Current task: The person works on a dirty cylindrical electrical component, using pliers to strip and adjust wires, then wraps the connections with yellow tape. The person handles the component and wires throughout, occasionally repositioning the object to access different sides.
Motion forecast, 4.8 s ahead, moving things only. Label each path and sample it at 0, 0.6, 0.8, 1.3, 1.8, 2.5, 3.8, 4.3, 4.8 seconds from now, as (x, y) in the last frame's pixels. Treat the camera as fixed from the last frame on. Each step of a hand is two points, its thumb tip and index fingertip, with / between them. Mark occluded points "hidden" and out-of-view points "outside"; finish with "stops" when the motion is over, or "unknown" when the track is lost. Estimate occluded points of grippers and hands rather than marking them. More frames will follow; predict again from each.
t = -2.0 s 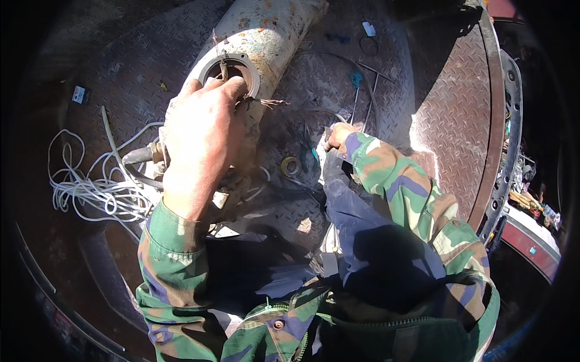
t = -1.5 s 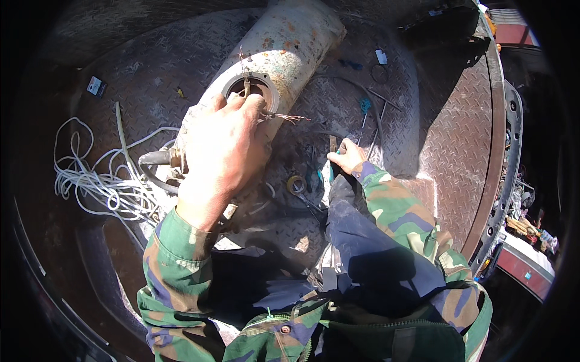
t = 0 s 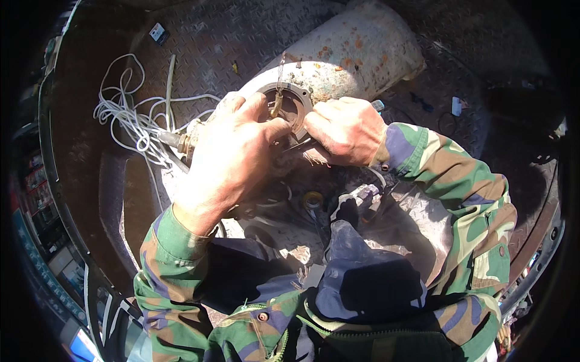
teal utility knife: (328, 134) (363, 124) (354, 117) (370, 131) (326, 164) (309, 196) (354, 179) hidden hidden
sleeved lead with bare copper strands: (302, 152) (302, 148) (302, 148) (300, 152) (296, 153) (304, 145) (300, 141) (296, 141) (290, 145)
left hand: (265, 144)/(285, 123) (268, 144)/(279, 123) (268, 143)/(280, 123) (272, 140)/(279, 122) (271, 146)/(282, 125) (274, 139)/(276, 124) (259, 167)/(261, 124) (257, 157)/(258, 146) (255, 158)/(260, 147)
right hand: (307, 151)/(313, 128) (347, 142)/(352, 115) (345, 128)/(355, 100) (362, 144)/(368, 117) (308, 178)/(321, 159) (308, 168)/(296, 141) (351, 178)/(358, 165) (310, 154)/(316, 145) (311, 158)/(309, 151)

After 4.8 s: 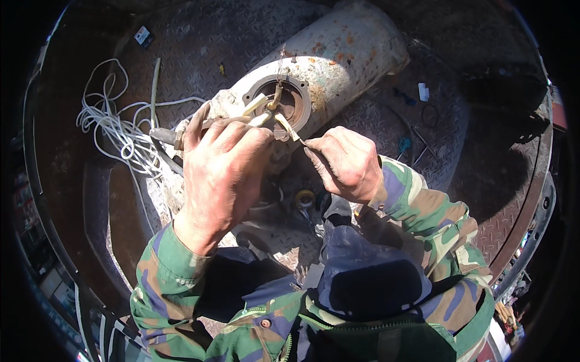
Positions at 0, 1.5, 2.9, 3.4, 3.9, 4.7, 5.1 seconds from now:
sleeved lead with bare copper strands: (295, 136) (275, 124) (271, 122) (274, 122) (272, 118) (283, 121) (279, 123)
left hand: (260, 149)/(266, 137) (278, 126)/(273, 112) (258, 125)/(270, 110) (265, 129)/(284, 97) (266, 128)/(260, 116) (268, 133)/(270, 125) (265, 135)/(267, 128)
right hand: (313, 151)/(312, 142) (282, 127)/(257, 113) (273, 115)/(243, 103) (273, 108)/(244, 100) (271, 107)/(250, 96) (304, 119)/(286, 96) (287, 128)/(282, 113)

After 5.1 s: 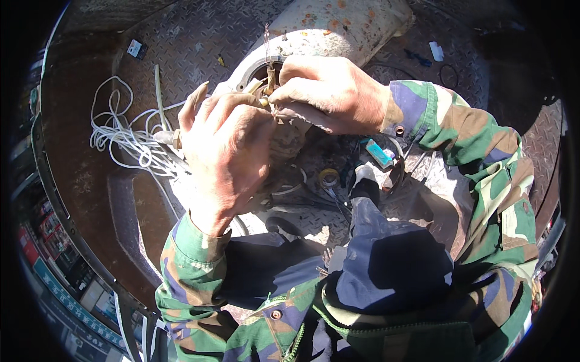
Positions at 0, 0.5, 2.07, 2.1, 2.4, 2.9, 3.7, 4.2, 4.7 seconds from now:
sleeved lead with bare copper strands: (274, 109) (273, 116) (278, 102) (279, 102) (281, 109) (281, 108) (282, 108) (289, 115) (282, 112)
right hand: (286, 111)/(275, 97) (272, 115)/(292, 124) (290, 114)/(285, 101) (291, 111)/(287, 98) (279, 101)/(285, 106) (305, 102)/(279, 76) (292, 109)/(284, 96) (307, 95)/(268, 85) (304, 114)/(282, 108)

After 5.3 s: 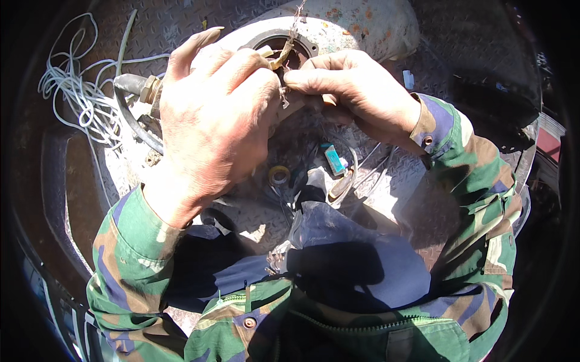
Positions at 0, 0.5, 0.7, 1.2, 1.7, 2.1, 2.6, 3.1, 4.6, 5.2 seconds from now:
sleeved lead with bare copper strands: (284, 92) (283, 87) (283, 88) (289, 79) (287, 79) (286, 79) (286, 77) (287, 88) (283, 95) (283, 86)
right hand: (288, 79)/(288, 93) (278, 74)/(283, 91) (285, 70)/(283, 95) (294, 75)/(290, 80) (302, 70)/(297, 57) (313, 90)/(292, 73) (315, 86)/(296, 73) (300, 86)/(286, 68) (290, 79)/(281, 62) (288, 82)/(282, 87)

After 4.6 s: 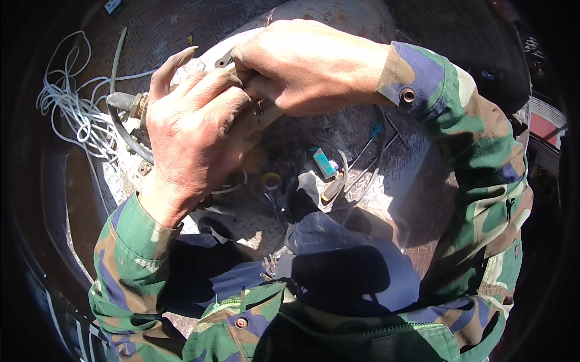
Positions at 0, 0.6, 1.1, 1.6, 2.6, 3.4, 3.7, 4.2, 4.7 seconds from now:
sleeved lead with bare copper strands: (257, 104) (255, 96) (249, 93) (251, 96) (253, 99) (251, 97) (254, 107) (261, 107) (257, 104)
left hand: (246, 115)/(247, 103) (237, 111)/(243, 104) (237, 107)/(245, 104) (232, 108)/(241, 97) (243, 114)/(249, 107) (237, 112)/(242, 108) (243, 113)/(246, 110) (240, 108)/(244, 103) (240, 109)/(246, 98)
right hand: (263, 88)/(254, 72) (259, 91)/(256, 97) (262, 90)/(258, 74) (243, 80)/(258, 74) (256, 88)/(257, 103) (276, 108)/(256, 93) (260, 115)/(263, 114) (295, 103)/(270, 81) (287, 104)/(259, 90)

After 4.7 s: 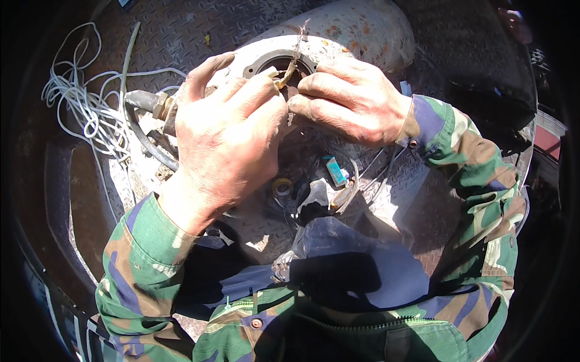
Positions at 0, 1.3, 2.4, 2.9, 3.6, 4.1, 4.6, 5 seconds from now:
teal-handled needle-nose pliers: hidden hidden hidden hidden (380, 146) (351, 123) (340, 115) (342, 116)
left hand: (272, 117)/(281, 107) (264, 120)/(272, 112) (280, 114)/(288, 98) (279, 121)/(288, 106) (275, 124)/(280, 112) (269, 128)/(271, 121) stops
right hand: (316, 115)/(293, 100) (313, 119)/(301, 99) (312, 183)/(327, 182) (305, 183)/(321, 175) (377, 160)/(351, 141) (363, 141)/(348, 125) (360, 128)/(343, 112) (358, 127)/(345, 106)

